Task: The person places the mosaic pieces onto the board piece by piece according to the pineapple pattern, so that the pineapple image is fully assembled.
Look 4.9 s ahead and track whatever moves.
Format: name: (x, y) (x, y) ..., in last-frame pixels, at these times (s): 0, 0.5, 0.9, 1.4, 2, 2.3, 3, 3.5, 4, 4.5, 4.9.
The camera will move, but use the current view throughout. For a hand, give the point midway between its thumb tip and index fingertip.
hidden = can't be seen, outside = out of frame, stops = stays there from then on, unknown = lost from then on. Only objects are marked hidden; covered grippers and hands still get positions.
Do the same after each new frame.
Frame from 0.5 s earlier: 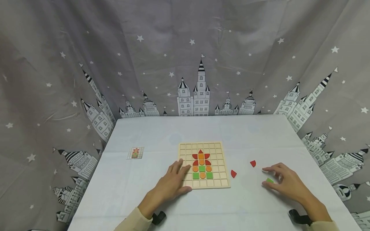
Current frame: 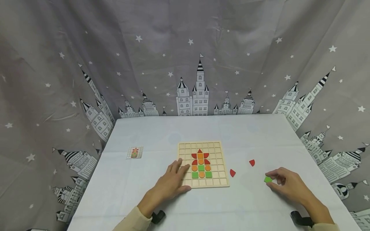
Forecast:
green square mosaic piece: (268, 180) (267, 178) (262, 176) (253, 172) (243, 169) (237, 168) (220, 173) (209, 180) (204, 181) (201, 182) (201, 182)
right hand: (259, 180) (258, 179) (253, 177) (244, 173) (235, 169) (230, 169) (212, 173) (201, 181) (197, 184) (194, 185) (194, 184)

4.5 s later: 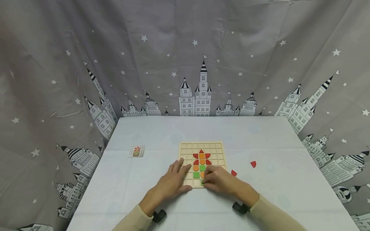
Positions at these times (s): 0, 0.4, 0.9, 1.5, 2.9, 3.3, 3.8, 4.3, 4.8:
red quarter-circle mosaic piece: (234, 173) (234, 173) (234, 173) (234, 173) (232, 171) (223, 176) (215, 182) (212, 183) (211, 182)
right hand: (196, 184) (196, 184) (201, 180) (217, 170) (224, 172) (214, 178) (206, 184) (206, 186) (204, 184)

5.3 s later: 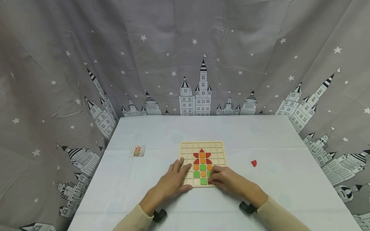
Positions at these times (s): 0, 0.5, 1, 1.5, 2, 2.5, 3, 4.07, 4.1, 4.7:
red quarter-circle mosaic piece: (254, 163) (254, 163) (254, 163) (254, 163) (254, 163) (251, 162) (247, 164) (233, 161) (232, 161) (219, 165)
right hand: (203, 183) (208, 179) (224, 167) (240, 161) (244, 163) (241, 162) (238, 163) (224, 163) (224, 163) (211, 166)

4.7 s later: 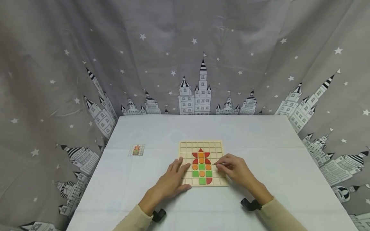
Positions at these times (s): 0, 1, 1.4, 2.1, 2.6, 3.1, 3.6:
red quarter-circle mosaic piece: (217, 165) (203, 171) (197, 176) (197, 179) (197, 181) stops
right hand: (209, 166) (195, 173) (188, 179) (188, 180) (188, 183) stops

